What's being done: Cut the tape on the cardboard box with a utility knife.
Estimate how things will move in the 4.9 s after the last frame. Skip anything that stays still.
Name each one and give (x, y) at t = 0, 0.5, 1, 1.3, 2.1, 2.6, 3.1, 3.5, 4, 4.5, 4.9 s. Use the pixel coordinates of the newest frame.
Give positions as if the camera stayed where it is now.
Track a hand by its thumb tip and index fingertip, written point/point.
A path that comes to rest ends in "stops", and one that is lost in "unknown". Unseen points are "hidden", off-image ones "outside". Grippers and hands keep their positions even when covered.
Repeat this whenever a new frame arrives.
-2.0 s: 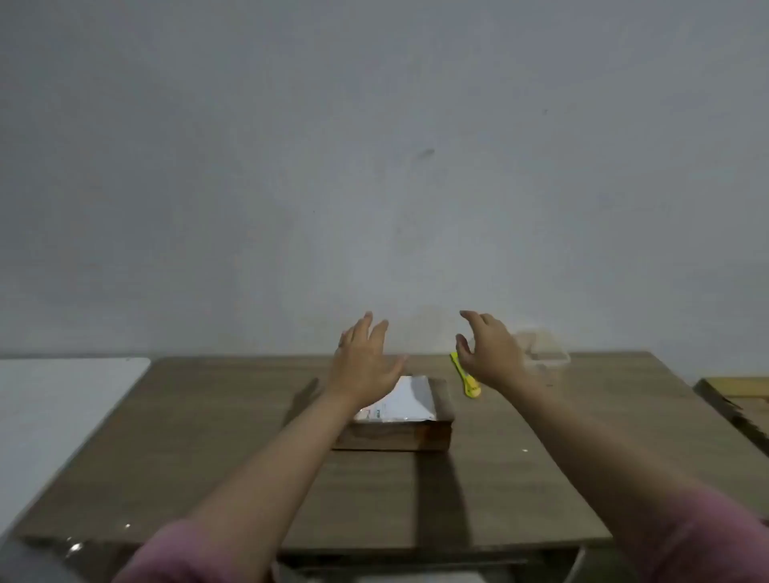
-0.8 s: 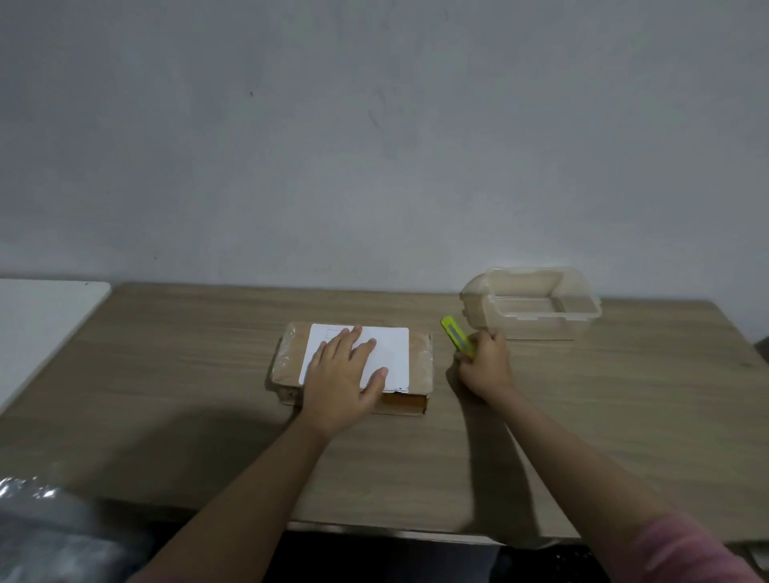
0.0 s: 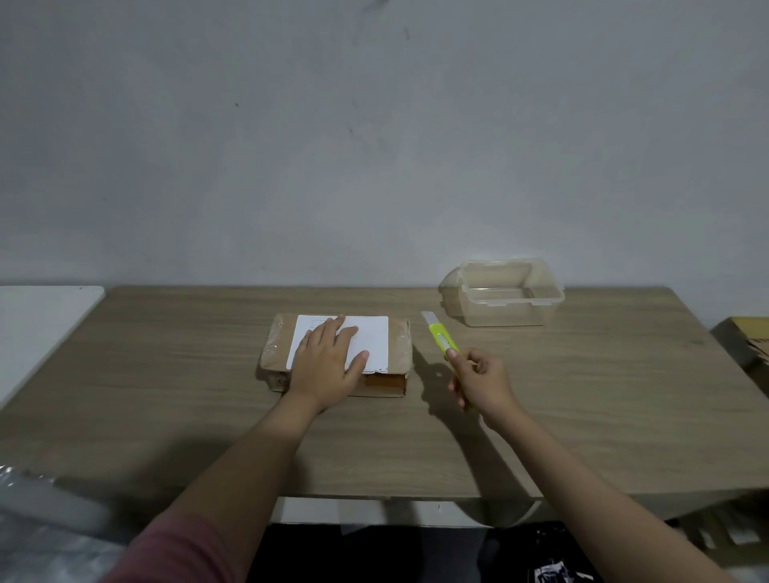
yellow-green utility knife: (452, 355) (442, 353) (439, 348) (436, 334) (432, 332) (433, 340) (433, 348) (430, 343) (442, 355) (435, 354) (439, 367)
left hand: (363, 350)/(352, 331) (366, 352)/(361, 328) (365, 353)/(360, 328) (366, 352)/(361, 326) (365, 350)/(360, 325) (366, 352)/(363, 325) stops
right hand: (449, 350)/(450, 365) (440, 348)/(437, 331) (438, 343)/(436, 329) (431, 331)/(429, 319) (431, 333)/(428, 323) (432, 336)/(429, 328) (435, 350)/(430, 338) (431, 345)/(426, 334) (438, 352)/(438, 348) (430, 350)/(428, 342) (436, 366)/(431, 359)

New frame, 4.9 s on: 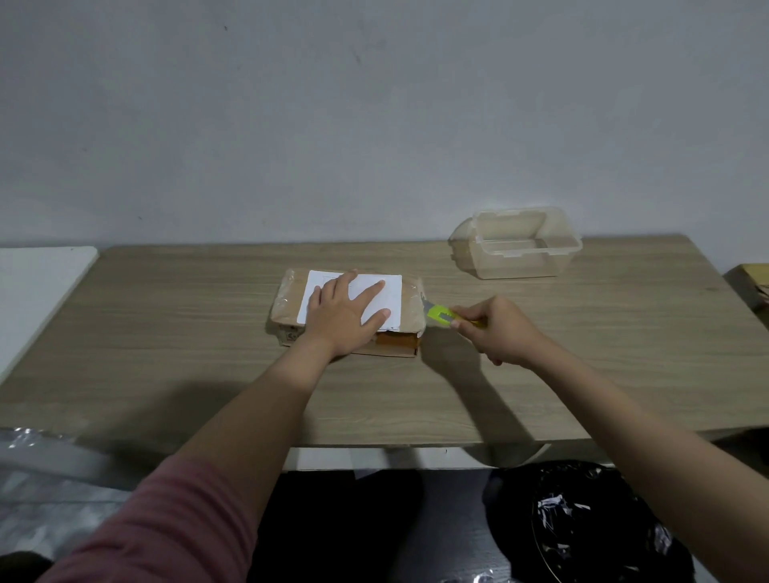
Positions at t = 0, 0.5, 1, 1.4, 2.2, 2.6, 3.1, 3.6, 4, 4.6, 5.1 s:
yellow-green utility knife: (457, 320) (462, 339) (459, 347) (455, 361) (450, 343) (442, 337) (429, 336) (423, 319) (427, 329) (431, 336) (419, 317)
cardboard box with white label: (348, 311) (348, 311) (348, 311) (348, 311) (352, 336) (353, 337) (355, 337) (355, 338) (362, 332) stops
left hand: (383, 309)/(379, 281) (385, 311)/(381, 283) (387, 308)/(381, 281) (389, 305)/(380, 280) (357, 320)/(358, 282) (361, 325)/(362, 290) (362, 330)/(364, 291) (373, 333)/(362, 290) (383, 326)/(365, 286) (381, 318)/(361, 283) (377, 317)/(364, 284)
right hand: (454, 318)/(448, 312) (457, 338)/(450, 330) (456, 343)/(448, 339) (451, 352)/(439, 347) (447, 332)/(448, 322) (441, 326)/(444, 316) (429, 322)/(427, 313) (419, 314)/(419, 303) (422, 326)/(423, 314) (426, 334)/(426, 320) (413, 313)/(412, 306)

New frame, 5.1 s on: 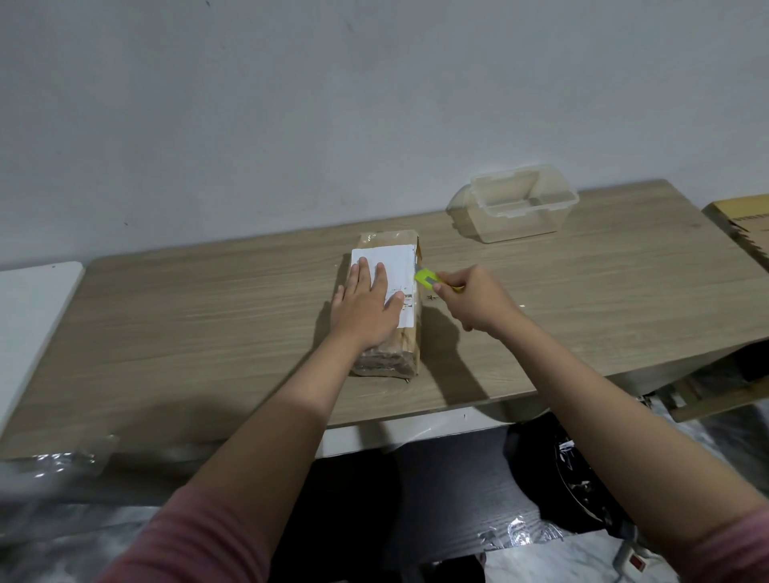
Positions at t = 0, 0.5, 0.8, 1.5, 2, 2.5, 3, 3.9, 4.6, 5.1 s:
yellow-green utility knife: (441, 284) (455, 316) (458, 343) (465, 369) (463, 377) (458, 389) (453, 402) (469, 369) (456, 358) (451, 363)
left hand: (399, 290)/(379, 261) (401, 290)/(381, 261) (401, 289)/(381, 262) (406, 293)/(385, 265) (408, 294)/(387, 265) (408, 293)/(387, 265) (409, 294)/(388, 265) (407, 307)/(398, 272) (414, 301)/(402, 266) (416, 300)/(403, 266)
right hand: (436, 281)/(432, 275) (448, 315)/(440, 304) (456, 340)/(446, 327) (463, 365)/(450, 345) (457, 373)/(447, 353) (455, 383)/(442, 364) (451, 396)/(439, 377) (465, 362)/(457, 346) (453, 351)/(448, 338) (449, 357)/(439, 344)

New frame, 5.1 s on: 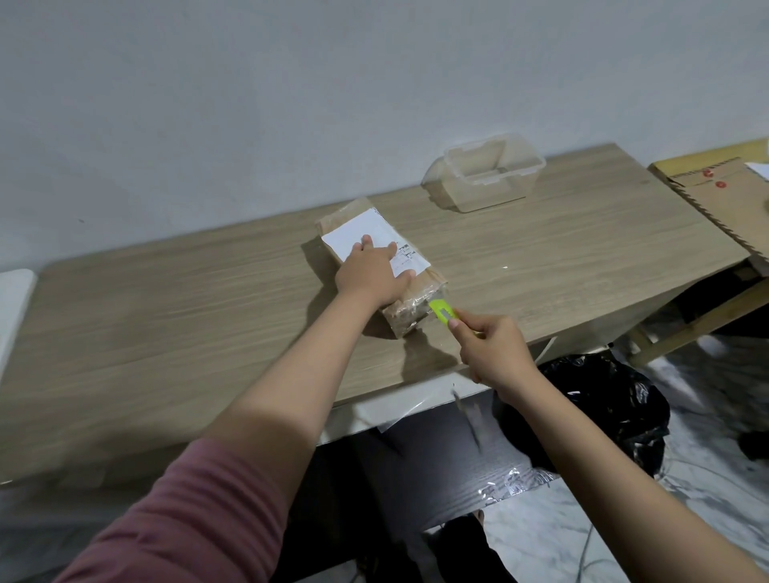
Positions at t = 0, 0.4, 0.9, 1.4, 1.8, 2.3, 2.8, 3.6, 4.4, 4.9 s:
yellow-green utility knife: (454, 322) (449, 333) (447, 340) (465, 299) (462, 316) (466, 330) (490, 288) (466, 264) (461, 225) (438, 207)
cardboard box with white label: (383, 268) (383, 268) (383, 268) (367, 269) (368, 266) (367, 265) (369, 269) (361, 264) (365, 257) (363, 252)
left hand: (411, 268)/(392, 238) (412, 269)/(392, 239) (413, 269)/(388, 252) (396, 272)/(400, 243) (397, 263)/(400, 236) (389, 269)/(401, 243) (375, 279)/(399, 265) (377, 283)/(387, 245) (379, 264)/(390, 251) (385, 262)/(383, 254)
right hand: (452, 317)/(440, 306) (446, 327)/(436, 316) (445, 337)/(436, 323) (461, 294)/(458, 284) (461, 312)/(453, 298) (467, 327)/(462, 310) (492, 275)/(480, 304) (471, 265)/(460, 278) (462, 224)/(460, 204) (441, 225)/(435, 211)

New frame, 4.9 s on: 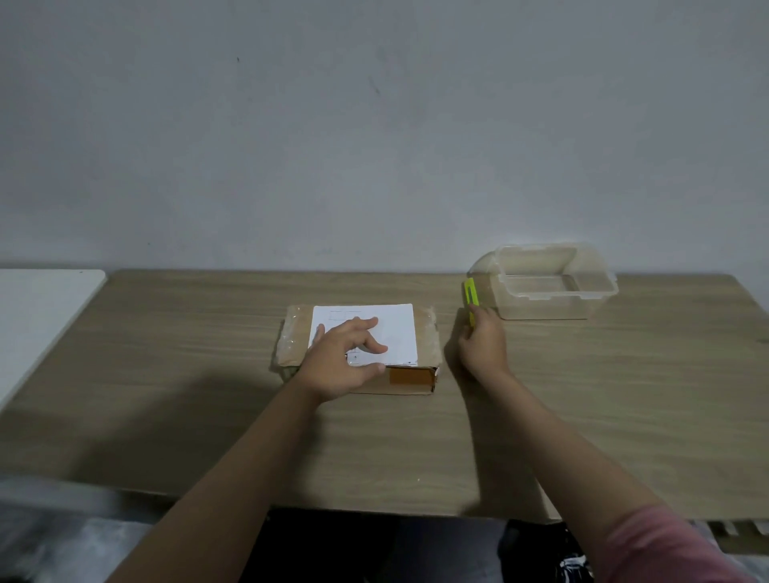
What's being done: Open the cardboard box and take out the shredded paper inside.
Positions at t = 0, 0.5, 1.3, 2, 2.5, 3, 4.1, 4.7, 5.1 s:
cardboard box with white label: (358, 349) (358, 349) (358, 356) (366, 366) (367, 360) (366, 365) (366, 362) stops
left hand: (381, 364)/(383, 353) (382, 366)/(384, 350) (338, 361)/(287, 315) (338, 373)/(283, 328) (342, 383)/(308, 295) (341, 382)/(323, 319) (337, 383)/(318, 294) (336, 348)/(327, 314) (356, 364)/(351, 317)
right hand: (470, 328)/(469, 309) (461, 322)/(460, 304) (419, 360)/(430, 341) (433, 324)/(452, 309) (401, 341)/(431, 304) (405, 338)/(426, 333) (405, 332)/(420, 303) (382, 351)/(404, 320) (365, 364)/(386, 320)

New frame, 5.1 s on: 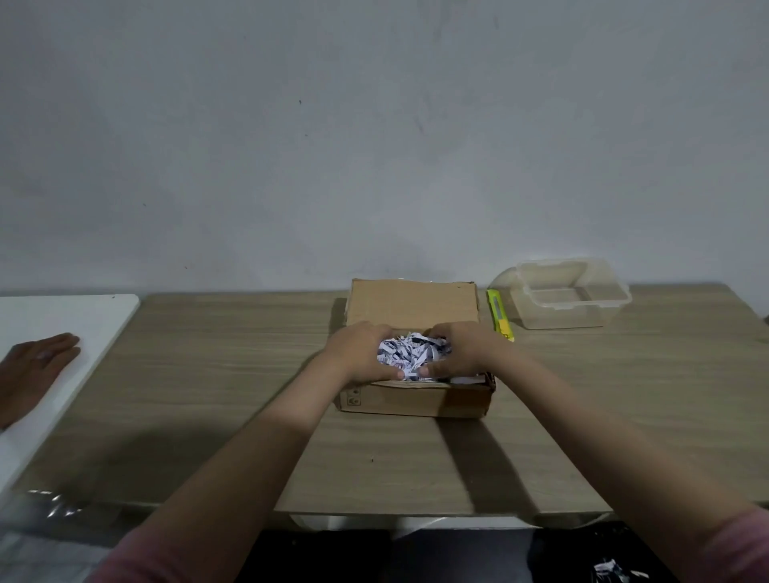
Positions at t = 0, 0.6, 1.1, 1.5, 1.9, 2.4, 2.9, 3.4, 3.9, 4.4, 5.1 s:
bunch of shredded paper: (412, 356) (412, 358) (412, 362) (413, 363) (411, 361) (414, 363) (415, 361) (421, 334) (414, 362) stops
left hand: (405, 373)/(394, 329) (398, 374)/(398, 337) (394, 374)/(397, 344) (391, 369)/(397, 346) (396, 369)/(406, 339) (395, 376)/(402, 345) (402, 375)/(408, 347) (399, 355)/(414, 319) (391, 377)/(405, 347) (397, 382)/(398, 342) (393, 378)/(391, 339)
right hand: (416, 372)/(426, 331) (421, 378)/(427, 340) (424, 380)/(428, 345) (423, 375)/(426, 344) (417, 379)/(420, 348) (419, 386)/(418, 355) (424, 389)/(420, 365) (420, 364)/(421, 340) (426, 388)/(422, 365) (423, 391)/(413, 362) (438, 392)/(424, 380)

